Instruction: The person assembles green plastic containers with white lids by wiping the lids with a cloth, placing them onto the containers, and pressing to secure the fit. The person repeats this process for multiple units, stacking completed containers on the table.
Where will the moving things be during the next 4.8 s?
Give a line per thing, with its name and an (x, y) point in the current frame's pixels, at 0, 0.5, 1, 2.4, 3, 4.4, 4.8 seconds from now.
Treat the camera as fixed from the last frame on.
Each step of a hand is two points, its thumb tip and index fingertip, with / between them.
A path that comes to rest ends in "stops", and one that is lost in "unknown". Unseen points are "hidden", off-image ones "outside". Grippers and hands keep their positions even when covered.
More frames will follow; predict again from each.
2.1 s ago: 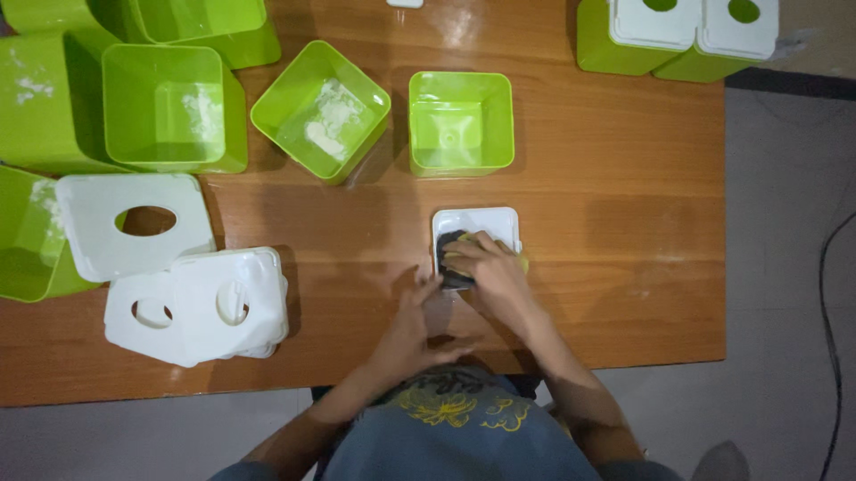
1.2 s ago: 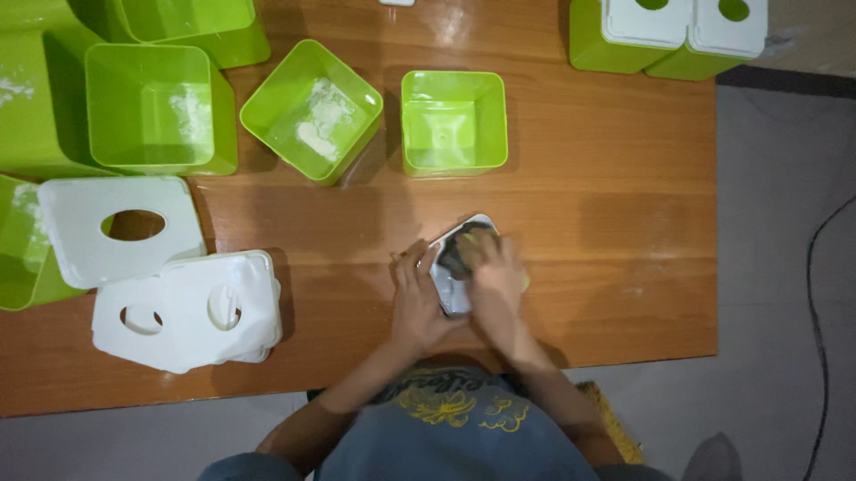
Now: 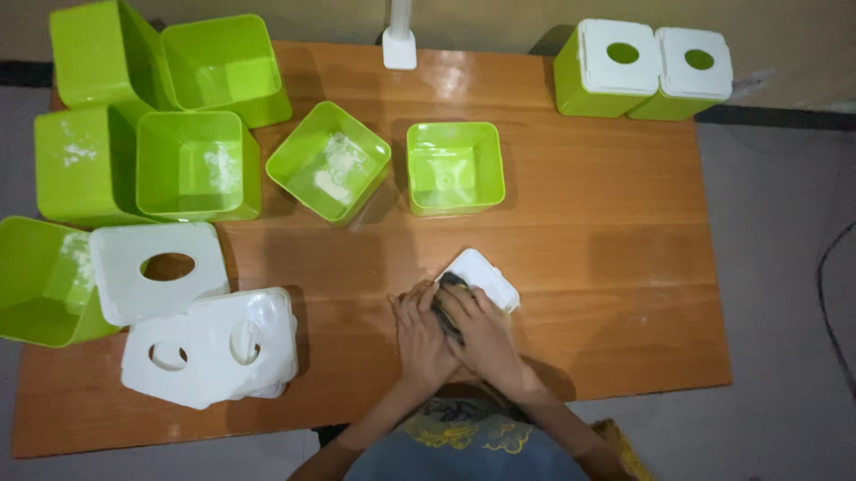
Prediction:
white lid with oval hole: (472, 291) (466, 301) (468, 292) (482, 281) (486, 299) (471, 304) (453, 275)
yellow and black cloth: (457, 302) (472, 282) (447, 308) (468, 272) (464, 297) (474, 280) (517, 315)
left hand: (486, 343)/(433, 285) (480, 349)/(425, 287) (480, 346)/(428, 288) (484, 378)/(435, 297) (480, 344)/(455, 283) (484, 357)/(447, 291) (456, 326)/(435, 284)
right hand: (458, 334)/(447, 291) (468, 313)/(465, 284) (457, 326)/(442, 303) (467, 293)/(456, 281) (469, 310)/(465, 289) (474, 302)/(463, 281) (523, 308)/(515, 286)

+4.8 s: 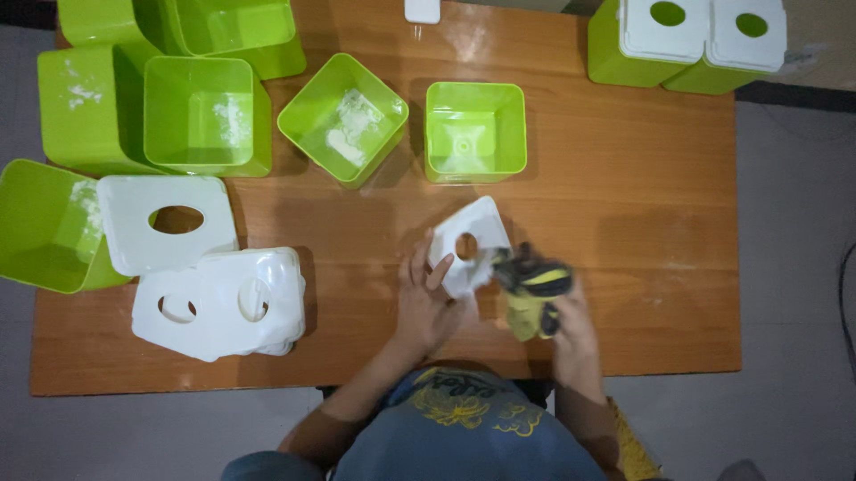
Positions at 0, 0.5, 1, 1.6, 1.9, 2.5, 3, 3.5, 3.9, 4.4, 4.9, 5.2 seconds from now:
white lid with oval hole: (468, 247) (500, 284) (480, 267) (483, 267) (494, 262) (489, 262) (490, 259) (488, 257) (494, 257) (485, 254) stops
yellow and black cloth: (532, 290) (581, 275) (500, 284) (495, 256) (491, 261) (491, 252) (495, 249) (518, 262) (481, 250) (536, 256) (524, 261) (495, 269)
left hand: (469, 298)/(450, 255) (481, 359)/(523, 364) (470, 304)/(465, 223) (457, 314)/(452, 242) (465, 324)/(446, 249) (488, 306)/(459, 252) (493, 311)/(458, 251) (494, 309)/(455, 249) (490, 313)/(456, 241) (479, 306)/(449, 234) (474, 286)/(444, 232) (471, 264)/(478, 258)
right hand: (539, 284)/(532, 261) (585, 284)/(598, 264) (510, 307)/(496, 283) (468, 284)/(464, 256) (462, 296)/(461, 261) (480, 279)/(475, 248) (481, 273)/(469, 246) (512, 282)/(515, 249) (474, 273)/(467, 247) (526, 275)/(521, 250) (548, 262)/(536, 250) (514, 269)/(508, 258)

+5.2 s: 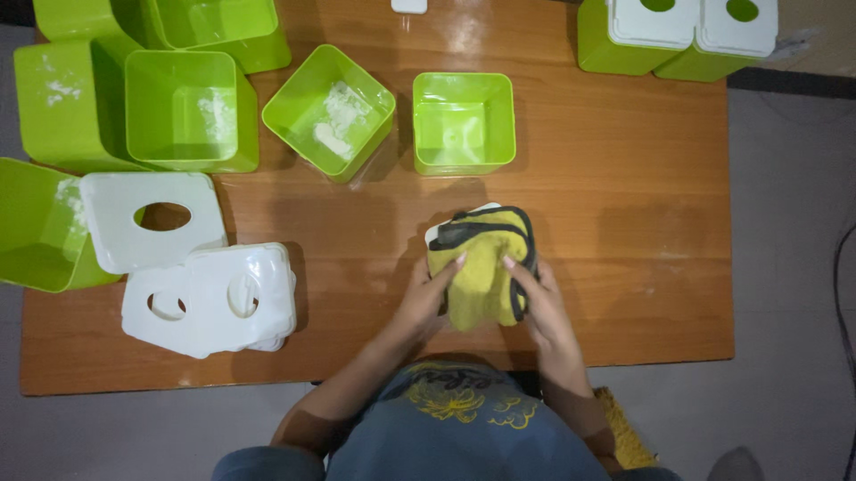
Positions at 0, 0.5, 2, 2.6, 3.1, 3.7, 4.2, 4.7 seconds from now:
white lid with oval hole: (468, 243) (468, 243) (476, 249) (481, 260) (567, 237) (575, 227) stops
yellow and black cloth: (484, 265) (444, 252) (457, 255) (468, 337) (525, 300) (461, 325) (462, 338) (515, 243)
green plastic container: (463, 123) (463, 123) (463, 123) (463, 123) (444, 133) (448, 197) (454, 209) (452, 188)
left hand: (461, 259)/(468, 253) (431, 253)/(460, 245) (465, 301)/(438, 231) (449, 290)/(434, 212) (424, 155)/(399, 118) (436, 201)/(411, 141) (529, 209)/(519, 167) (456, 222)/(456, 169)
right hand: (504, 264)/(498, 253) (444, 298)/(455, 247) (474, 289)/(455, 266) (480, 335)/(473, 273) (538, 297)/(558, 249) (475, 311)/(469, 256) (477, 330)/(451, 297) (523, 273)/(526, 243)

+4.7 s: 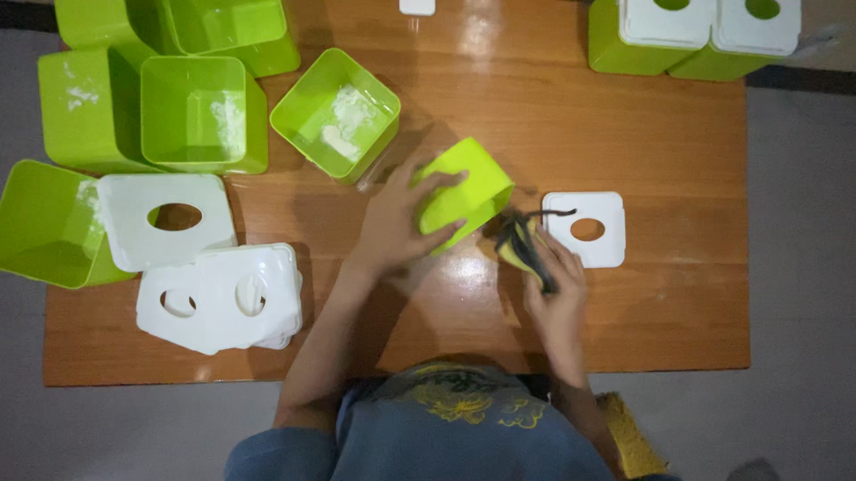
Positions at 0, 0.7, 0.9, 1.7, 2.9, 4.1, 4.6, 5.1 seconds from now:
yellow and black cloth: (523, 249) (491, 222) (447, 241) (481, 217) (444, 234) (476, 209) (455, 256) (506, 314)
green plastic container: (459, 194) (465, 185) (463, 181) (458, 184) (462, 171) (464, 178) (451, 188) (458, 221)
left hand: (462, 227)/(462, 174) (469, 207)/(465, 163) (468, 206)/(464, 162) (463, 206)/(460, 159) (463, 199)/(460, 152) (461, 197)/(464, 152) (444, 201)/(443, 157) (436, 244)/(414, 200)
right hand: (531, 279)/(534, 248) (473, 242)/(466, 227) (457, 249)/(451, 237) (461, 235)/(458, 221) (442, 234)/(452, 214) (457, 221)/(455, 207) (465, 283)/(456, 253) (525, 295)/(494, 252)

